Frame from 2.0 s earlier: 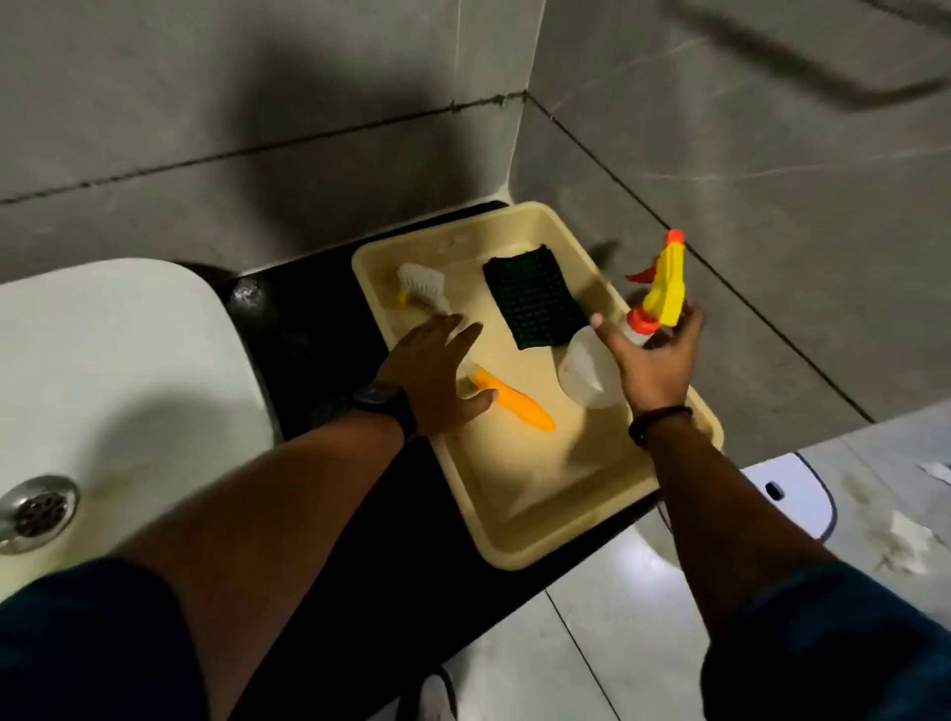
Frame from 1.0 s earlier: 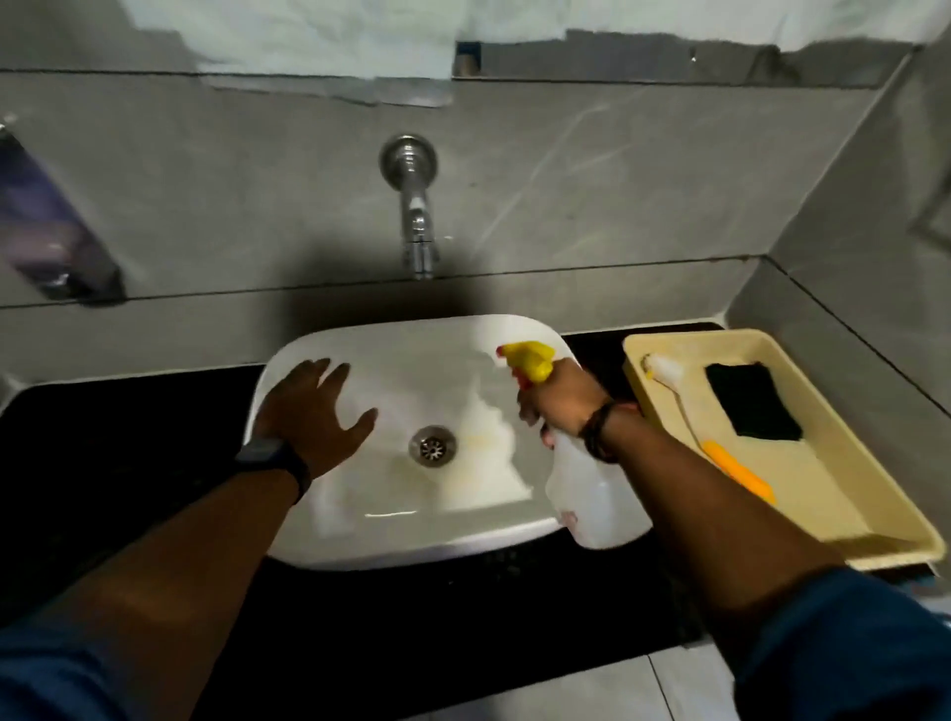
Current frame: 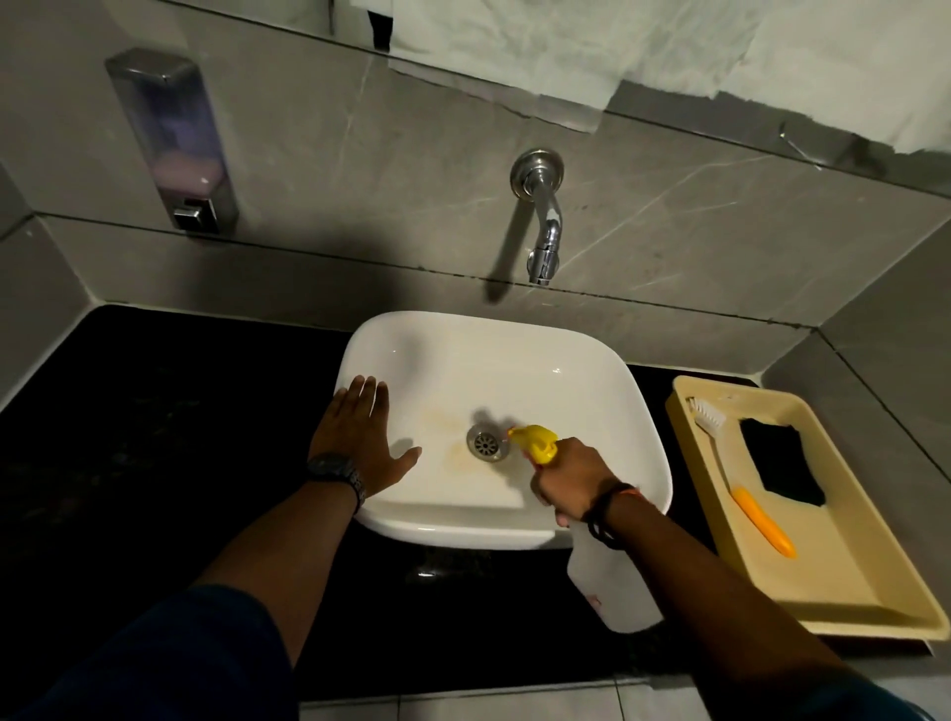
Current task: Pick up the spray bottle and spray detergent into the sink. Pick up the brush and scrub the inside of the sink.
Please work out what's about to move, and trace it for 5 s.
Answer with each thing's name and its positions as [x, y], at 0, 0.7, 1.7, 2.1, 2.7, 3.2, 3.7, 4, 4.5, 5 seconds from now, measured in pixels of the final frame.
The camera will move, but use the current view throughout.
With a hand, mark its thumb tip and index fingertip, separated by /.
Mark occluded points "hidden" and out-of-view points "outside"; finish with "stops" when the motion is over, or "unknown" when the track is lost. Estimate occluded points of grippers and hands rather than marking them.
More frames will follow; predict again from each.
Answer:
spray bottle with yellow trigger head: [599, 550] [672, 500] [836, 521] [847, 524] stops
white brush with orange handle: [734, 485] [734, 485] [734, 485] [739, 491] [692, 401] [513, 418] [497, 444] [470, 443] [512, 480] [530, 430]
left hand: [419, 443]/[380, 377] [473, 420]/[436, 363] [761, 514]/[748, 452] [759, 488]/[746, 435] [521, 413]/[498, 386] [402, 430]/[359, 371] [396, 424]/[372, 369] stops
right hand: [553, 487]/[545, 491] [670, 418]/[659, 400] [889, 496]/[905, 518] [747, 513]/[760, 503] [680, 406]/[697, 452] [512, 418]/[542, 434] [515, 430]/[539, 455] [473, 421]/[515, 459] [522, 461]/[573, 499] [532, 425]/[552, 461]

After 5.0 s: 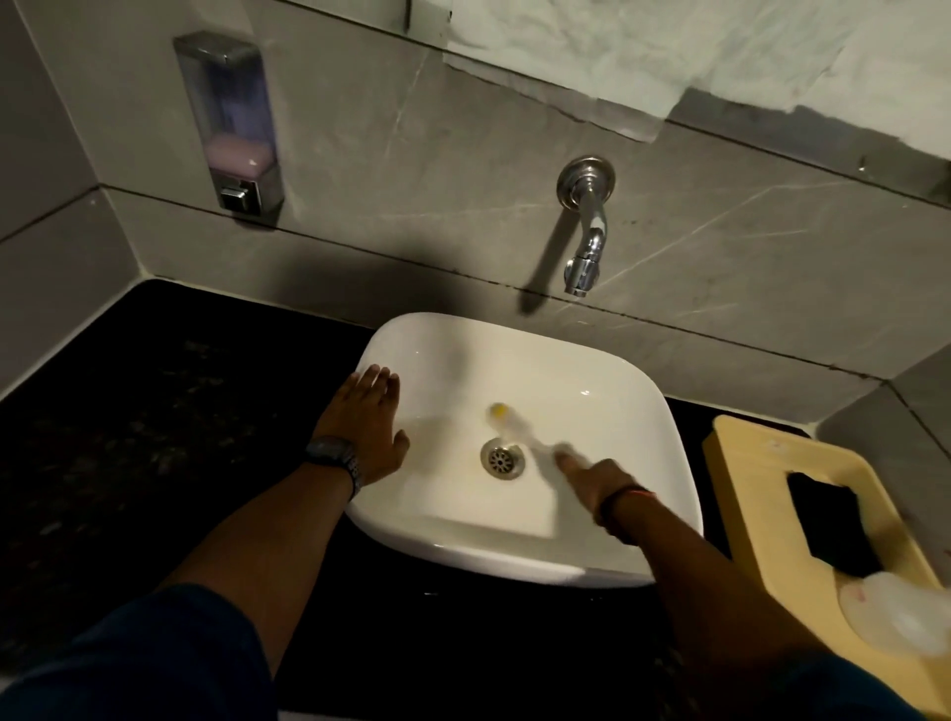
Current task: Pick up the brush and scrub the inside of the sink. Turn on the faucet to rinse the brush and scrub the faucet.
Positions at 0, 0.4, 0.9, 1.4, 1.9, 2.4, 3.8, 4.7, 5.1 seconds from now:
white brush with orange handle: [550, 452] [544, 479] [592, 447] [506, 487] [570, 511] [641, 499] [658, 405] [666, 388] [674, 400]
left hand: [405, 428]/[394, 368] [407, 430]/[393, 370] [403, 426]/[393, 366] [405, 429]/[393, 369] [403, 428]/[393, 369] [396, 429]/[390, 374] [582, 255]/[579, 264] [603, 266]/[586, 260] [601, 269]/[584, 258]
right hand: [552, 446]/[570, 488] [551, 478]/[583, 528] [588, 449]/[614, 503] [517, 478]/[543, 515] [563, 494]/[611, 540] [641, 489]/[664, 534] [656, 405]/[698, 465] [666, 384]/[706, 448] [667, 390]/[705, 455]

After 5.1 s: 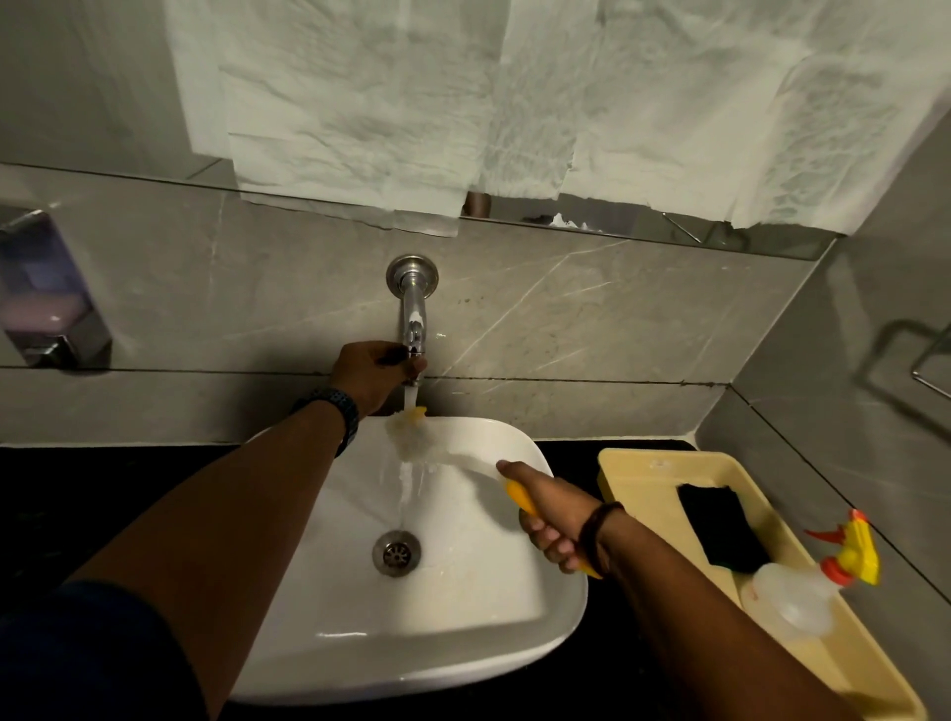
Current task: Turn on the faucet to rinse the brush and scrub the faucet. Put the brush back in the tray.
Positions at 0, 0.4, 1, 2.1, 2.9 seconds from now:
white brush with orange handle: [496, 476] [490, 473] [518, 474] [517, 490] [694, 525]
left hand: [424, 359]/[413, 350] [435, 360]/[406, 357] [429, 359]/[417, 298] [426, 358]/[415, 299] [655, 497]/[645, 478]
right hand: [500, 461]/[539, 519] [492, 462]/[533, 520] [524, 486]/[577, 508] [525, 494]/[580, 515] [700, 534]/[710, 555]

